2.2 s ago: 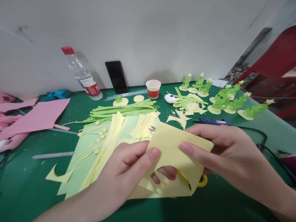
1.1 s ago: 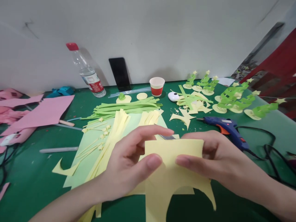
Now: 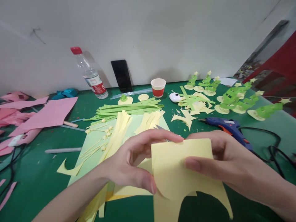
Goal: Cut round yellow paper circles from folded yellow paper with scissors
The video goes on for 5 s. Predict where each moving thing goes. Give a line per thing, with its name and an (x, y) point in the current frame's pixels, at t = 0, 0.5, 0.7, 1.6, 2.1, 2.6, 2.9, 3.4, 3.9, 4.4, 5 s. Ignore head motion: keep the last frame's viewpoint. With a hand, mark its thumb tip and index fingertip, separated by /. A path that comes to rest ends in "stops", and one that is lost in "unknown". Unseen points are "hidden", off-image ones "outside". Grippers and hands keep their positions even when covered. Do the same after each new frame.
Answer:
folded yellow paper sheet: (182, 178) (182, 176) (182, 176) (185, 174) (181, 166) (174, 156) (172, 155) (172, 148) (174, 151) (180, 163) (179, 163)
yellow paper circle template: (175, 171) (174, 170) (174, 169) (175, 168) (170, 158) (163, 148) hidden hidden hidden hidden hidden
left hand: (174, 214)/(185, 145) (169, 186)/(182, 145) (170, 186)/(183, 144) (162, 170)/(181, 135) (170, 155)/(149, 171) (166, 144)/(145, 160) (172, 148)/(155, 161) (173, 154)/(158, 167) (161, 145)/(154, 172) (182, 164)/(176, 180) (178, 159)/(163, 172)
right hand: (174, 169)/(185, 174) (177, 172)/(184, 170) (177, 170)/(184, 170) (180, 174)/(194, 171) (176, 162)/(192, 161) (194, 131)/(185, 127) (184, 147)/(185, 157) (180, 149)/(186, 153) (182, 139)/(171, 137) (183, 161)/(188, 164) (178, 160)/(179, 160)

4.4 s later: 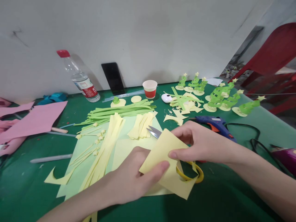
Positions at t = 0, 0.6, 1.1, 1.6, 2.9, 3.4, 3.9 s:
folded yellow paper sheet: (167, 162) (167, 161) (152, 159) (144, 160) (146, 148) (149, 145) (149, 148)
scissors with red and yellow handles: (178, 157) (178, 157) (172, 144) (179, 147) (177, 165) (177, 164) (179, 167)
left hand: (168, 162)/(164, 179) (165, 158)/(153, 171) (144, 155)/(134, 179) (131, 158)/(121, 185) (135, 150)/(143, 177) (138, 151)/(146, 187) (138, 151)/(145, 194)
right hand: (170, 159)/(174, 162) (165, 159)/(167, 159) (178, 164)/(176, 147) (194, 162)/(183, 137) (157, 184)/(146, 183) (154, 179)/(143, 182) (156, 182)/(150, 191)

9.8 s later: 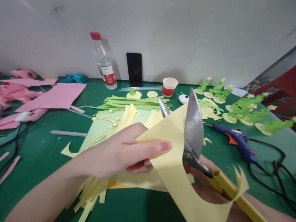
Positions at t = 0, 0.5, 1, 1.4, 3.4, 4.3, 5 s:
folded yellow paper sheet: (176, 163) (173, 165) (165, 165) (161, 166) (163, 169) (152, 170) (148, 169)
yellow paper circle template: hidden hidden hidden hidden (160, 148) (154, 148) (152, 148)
left hand: (173, 148)/(139, 165) (172, 146)/(140, 164) (168, 147)/(136, 164) (164, 145)/(128, 160) (168, 154)/(130, 159) (160, 152)/(126, 150) (158, 151)/(122, 151)

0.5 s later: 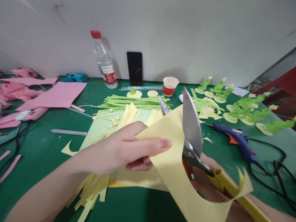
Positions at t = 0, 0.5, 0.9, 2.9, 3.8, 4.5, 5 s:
folded yellow paper sheet: (173, 163) (165, 164) (162, 165) (163, 168) (153, 168) (148, 168) (145, 156)
yellow paper circle template: hidden hidden hidden (161, 147) (155, 147) (152, 146) (146, 132)
left hand: (173, 145)/(140, 162) (168, 146)/(136, 162) (164, 144)/(128, 159) (168, 152)/(130, 157) (161, 151)/(126, 149) (158, 150)/(122, 149) (153, 139)/(121, 134)

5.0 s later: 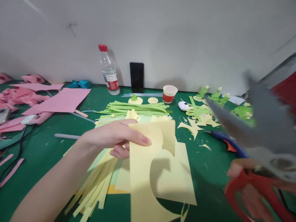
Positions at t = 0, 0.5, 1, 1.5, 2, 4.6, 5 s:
folded yellow paper sheet: (146, 160) (165, 184) (162, 185) (166, 161) (162, 153) (160, 152) (157, 153)
scissors with red and yellow handles: hidden (197, 156) (191, 157) (206, 145) (222, 132) (205, 164) (206, 164)
yellow paper circle template: (146, 139) hidden hidden hidden (170, 141) (172, 146) (170, 146)
left hand: (153, 145)/(124, 140) (172, 184)/(153, 168) (172, 185)/(163, 178) (183, 156)/(158, 163) (173, 142)/(151, 155) (178, 148)/(173, 173) (173, 148)/(162, 168)

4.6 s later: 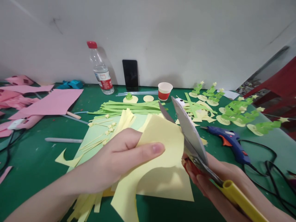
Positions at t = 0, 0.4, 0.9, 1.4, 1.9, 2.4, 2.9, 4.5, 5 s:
folded yellow paper sheet: (150, 154) (148, 155) (142, 154) (137, 154) (134, 155) (158, 180) (164, 182) (131, 133) (132, 146)
scissors with red and yellow handles: (200, 162) (201, 162) (200, 163) (197, 163) (205, 167) (189, 132) (190, 136) (204, 137) (187, 162)
yellow paper circle template: (163, 147) (161, 146) (159, 147) (156, 148) (153, 151) (176, 179) (184, 187) (154, 138) (157, 143)
left hand: (169, 148)/(164, 176) (164, 148)/(153, 170) unknown
right hand: (195, 184)/(183, 170) (188, 173)/(172, 169) (188, 177)/(176, 180) (202, 184)/(188, 192) (192, 175)/(189, 185) (181, 168)/(179, 152) (184, 173)/(175, 149) (185, 164)/(179, 138) (174, 176)/(172, 176)

